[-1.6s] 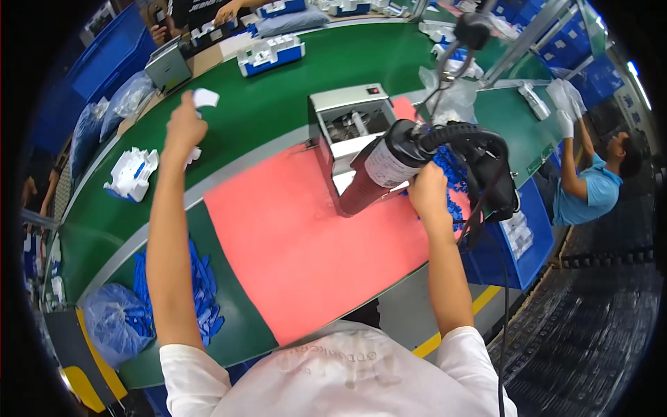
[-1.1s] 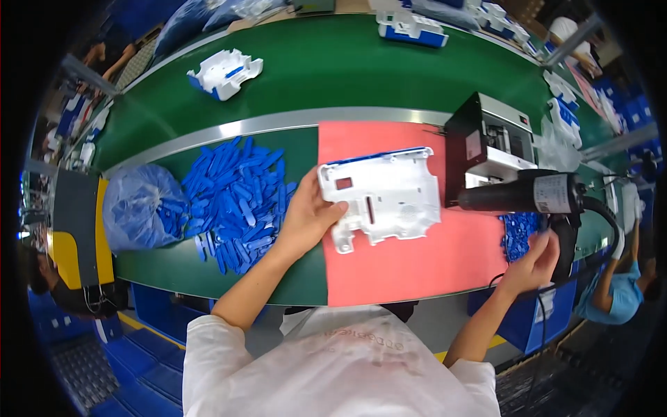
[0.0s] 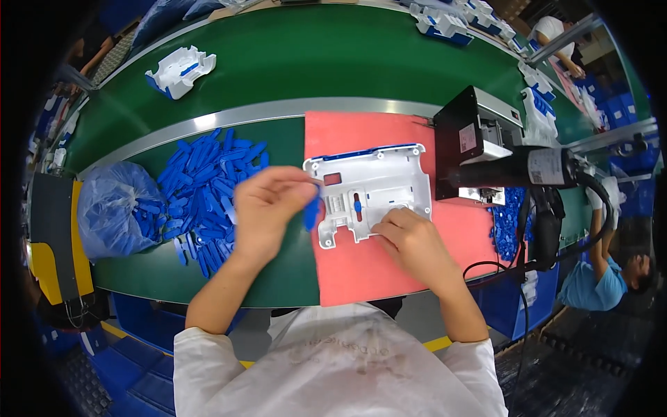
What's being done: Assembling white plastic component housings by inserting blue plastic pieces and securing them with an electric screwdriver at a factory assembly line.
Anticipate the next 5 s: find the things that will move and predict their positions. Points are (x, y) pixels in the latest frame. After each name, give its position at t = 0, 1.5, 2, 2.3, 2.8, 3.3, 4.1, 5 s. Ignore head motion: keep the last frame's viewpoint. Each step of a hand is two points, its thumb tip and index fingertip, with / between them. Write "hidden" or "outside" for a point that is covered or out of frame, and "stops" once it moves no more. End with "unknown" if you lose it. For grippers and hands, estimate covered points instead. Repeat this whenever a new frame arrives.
black electric screwdriver: (516, 169) (515, 166) (563, 209) (557, 205) (459, 174) (447, 169) (456, 171) (548, 215)
flat blue plastic strip: (312, 206) (351, 203) (360, 204) (360, 204) (368, 202) (369, 202) (369, 201) (360, 206)
left hand: (307, 188)/(307, 172) (336, 234)/(351, 212) (346, 235)/(363, 214) (346, 236)/(363, 214) (354, 236)/(369, 216) (356, 236)/(370, 217) (357, 233)/(367, 217) (348, 235)/(364, 209)
right hand: (384, 242)/(380, 231) (485, 167)/(517, 152) (546, 179)/(575, 175) (531, 183)/(563, 171) (403, 161)/(454, 122) (393, 154)/(434, 122) (407, 155)/(458, 130) (530, 189)/(565, 180)

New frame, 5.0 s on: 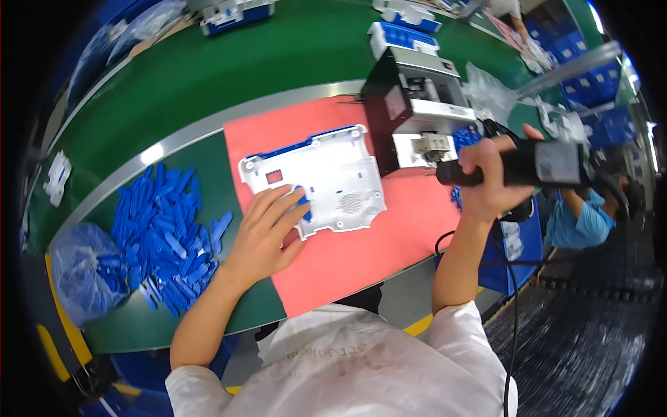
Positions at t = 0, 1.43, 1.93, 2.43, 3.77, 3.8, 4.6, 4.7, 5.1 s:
black electric screwdriver: (516, 167) (390, 157) (389, 166) (388, 171) (386, 166) (386, 168) (466, 191) (548, 198) (521, 154)
right hand: (486, 142)/(527, 123) (333, 160)/(370, 105) (329, 162)/(372, 107) (326, 164)/(369, 108) (315, 175)/(349, 114) (316, 175)/(348, 113) (418, 179)/(479, 135) (526, 169)/(571, 148) (484, 132)/(520, 113)

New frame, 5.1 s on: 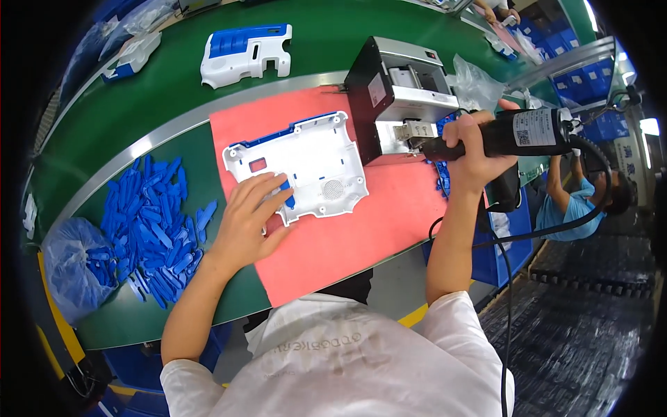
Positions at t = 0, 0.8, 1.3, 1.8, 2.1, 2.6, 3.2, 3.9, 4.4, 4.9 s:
white plastic housing with blue trim: (297, 167) (304, 165) (307, 166) (310, 163) (309, 164) (307, 166) (300, 169) (310, 162) (312, 164) (306, 160)
black electric screwdriver: (500, 136) (351, 135) (347, 159) (355, 148) (352, 149) (535, 161) (498, 160) (379, 163) (375, 192) (414, 179)
flat blue plastic strip: (287, 193) (312, 189) (312, 192) (315, 189) (314, 190) (300, 187) (292, 190) (311, 179) (312, 180) (303, 176)
left hand: (286, 225)/(289, 191) (289, 225)/(287, 182) (290, 226)/(286, 183) (291, 225)/(286, 182) (291, 225)/(287, 182) (285, 226)/(284, 191) (282, 227)/(281, 193) (294, 230)/(299, 201) (295, 230)/(296, 201) (290, 218)/(289, 192)
right hand: (461, 114)/(498, 96) (283, 149)/(313, 95) (274, 165)/(295, 117) (284, 161)/(300, 114) (282, 161)/(297, 117) (519, 135)/(556, 125) (466, 137)/(513, 112) (301, 173)/(332, 112) (297, 200)/(318, 161) (368, 177)/(412, 127)

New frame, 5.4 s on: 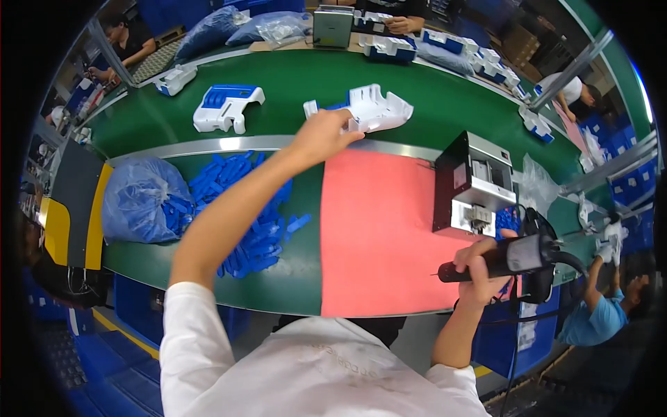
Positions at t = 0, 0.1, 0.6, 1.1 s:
white plastic housing with blue trim: (363, 111) (354, 102) (328, 101) (328, 101)
black electric screwdriver: (498, 259) (486, 246) (504, 198) (504, 198)
flat blue plastic strip: (349, 168) (343, 158) (318, 113) (318, 113)
white plastic housing with blue trim: (226, 107) (226, 107) (215, 106) (335, 170)
left hand: (358, 136)/(349, 128) (352, 128)/(343, 119) (221, 109)/(221, 85) (294, 177)/(297, 147)
right hand: (471, 259)/(505, 228) (449, 248)/(480, 219) (496, 241)/(502, 230) (492, 236)/(492, 229)

